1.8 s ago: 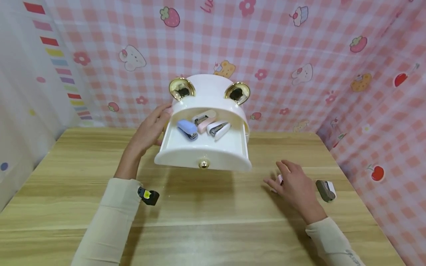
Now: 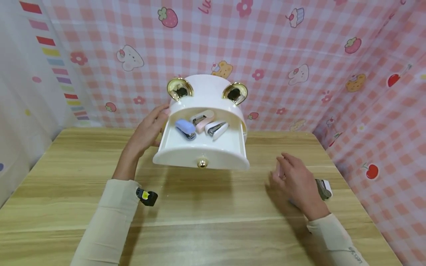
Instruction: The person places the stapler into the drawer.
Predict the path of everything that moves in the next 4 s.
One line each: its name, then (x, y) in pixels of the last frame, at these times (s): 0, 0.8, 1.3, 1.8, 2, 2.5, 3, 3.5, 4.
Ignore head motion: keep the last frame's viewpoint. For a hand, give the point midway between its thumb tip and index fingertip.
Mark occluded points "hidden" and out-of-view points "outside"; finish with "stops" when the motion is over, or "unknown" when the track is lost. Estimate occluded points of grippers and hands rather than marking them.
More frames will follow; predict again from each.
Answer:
pink and white mini stapler: (280, 170) (288, 152) (283, 136) (257, 128) (241, 134) (227, 134) (222, 132) (221, 132) (225, 131)
right hand: (272, 164) (278, 147) (272, 132) (245, 126) (231, 133) (217, 136) (213, 133) (212, 134) (220, 131)

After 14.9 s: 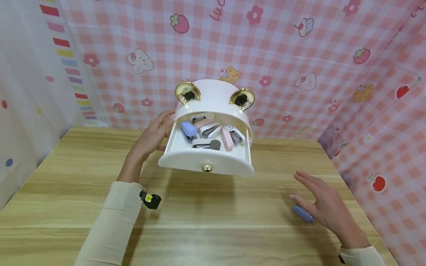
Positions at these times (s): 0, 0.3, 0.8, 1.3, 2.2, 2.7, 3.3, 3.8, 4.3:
blue mini stapler: (303, 214) (303, 214) (303, 214) (299, 210) (301, 212) (301, 209) (307, 190) (307, 169) (301, 152)
right hand: (288, 184) (285, 191) (283, 196) (283, 199) (287, 206) (288, 203) (290, 184) (291, 163) (284, 146)

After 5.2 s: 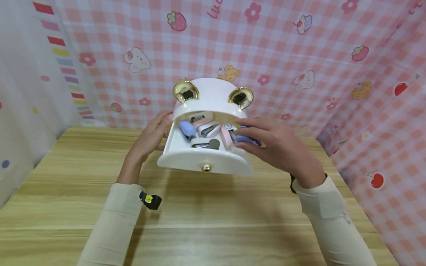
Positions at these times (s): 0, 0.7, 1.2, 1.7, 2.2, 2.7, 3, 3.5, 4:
blue mini stapler: (247, 140) (232, 146) stops
right hand: (235, 142) (221, 149) (218, 147) (218, 146) (224, 145) (235, 138) (232, 139) (215, 159) (200, 172)

